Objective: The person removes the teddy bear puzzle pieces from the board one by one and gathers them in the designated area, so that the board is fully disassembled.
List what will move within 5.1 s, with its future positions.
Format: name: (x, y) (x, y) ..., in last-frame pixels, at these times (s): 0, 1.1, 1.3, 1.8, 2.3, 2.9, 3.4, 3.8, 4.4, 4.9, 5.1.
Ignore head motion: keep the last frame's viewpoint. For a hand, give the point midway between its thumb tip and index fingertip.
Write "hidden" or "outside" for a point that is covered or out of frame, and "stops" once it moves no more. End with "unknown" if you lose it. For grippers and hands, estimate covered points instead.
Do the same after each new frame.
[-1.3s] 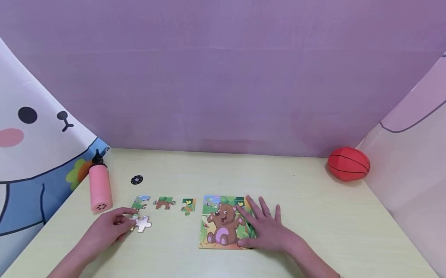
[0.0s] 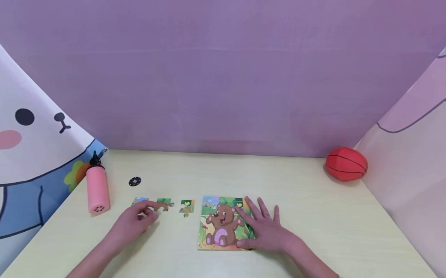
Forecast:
puzzle piece with bear smile and chest: (226, 220) (226, 220) (226, 220) (226, 220) (226, 220) (225, 220) (226, 220) (226, 219) (215, 220) (201, 222) (196, 225)
left hand: (157, 212) (203, 218) (210, 220) (223, 220) (225, 218) (225, 220) (226, 219) (225, 214) (212, 210) (200, 213) (195, 215)

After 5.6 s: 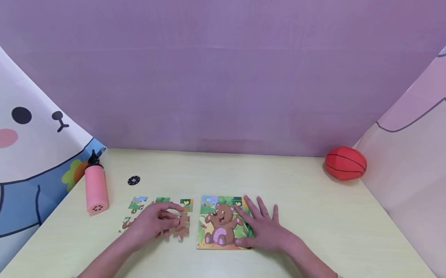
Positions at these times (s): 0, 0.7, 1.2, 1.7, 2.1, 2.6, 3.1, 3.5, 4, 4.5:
puzzle piece with bear smile and chest: (180, 226) (162, 226) (156, 225) stops
left hand: (181, 216) (162, 215) (154, 217) (154, 216) (154, 216) (164, 214) (188, 216) (203, 219) (219, 221) (228, 218)

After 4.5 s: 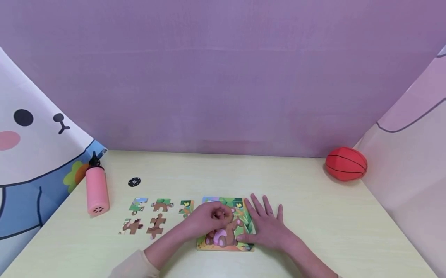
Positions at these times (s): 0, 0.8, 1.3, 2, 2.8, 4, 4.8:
puzzle piece with bear paw and leaves: (242, 223) (242, 223) (241, 222) (236, 219) (210, 220) (182, 227) (182, 227)
left hand: (228, 219) (232, 221) (233, 218) (229, 215) (205, 215) (177, 222) (180, 220)

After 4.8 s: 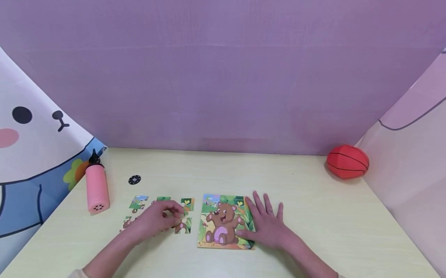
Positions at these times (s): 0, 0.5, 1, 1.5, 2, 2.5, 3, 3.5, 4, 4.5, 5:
yellow corner puzzle piece with bear foot: (208, 237) (208, 237) (208, 237) (208, 237) (209, 235) (210, 235) (209, 236) (208, 232) (200, 230) (186, 232) (171, 235)
left hand: (180, 218) (192, 222) (204, 227) (210, 232) (209, 233) (208, 232) (210, 229) (208, 224) (197, 220) (184, 222) (170, 224)

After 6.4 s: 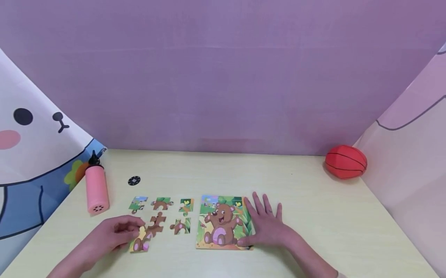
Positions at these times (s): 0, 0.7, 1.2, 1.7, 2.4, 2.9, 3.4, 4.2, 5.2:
yellow corner puzzle piece with bear foot: (140, 242) (122, 247) stops
left hand: (139, 229) (124, 234) (120, 232) (133, 223) (166, 223) (188, 228) (210, 234) (216, 228) (219, 230)

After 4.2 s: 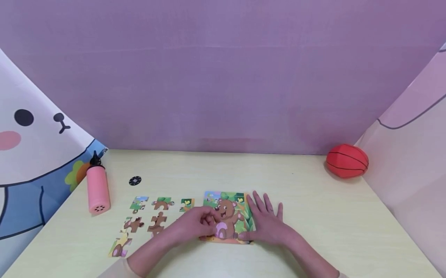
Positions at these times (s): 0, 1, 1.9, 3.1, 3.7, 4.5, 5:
puzzle piece with pink bear belly: (226, 232) (227, 230) (225, 229) (205, 228) (187, 232) (163, 238) (151, 245)
left hand: (217, 228) (219, 230) (219, 227) (197, 224) (180, 227) (156, 232) (147, 238)

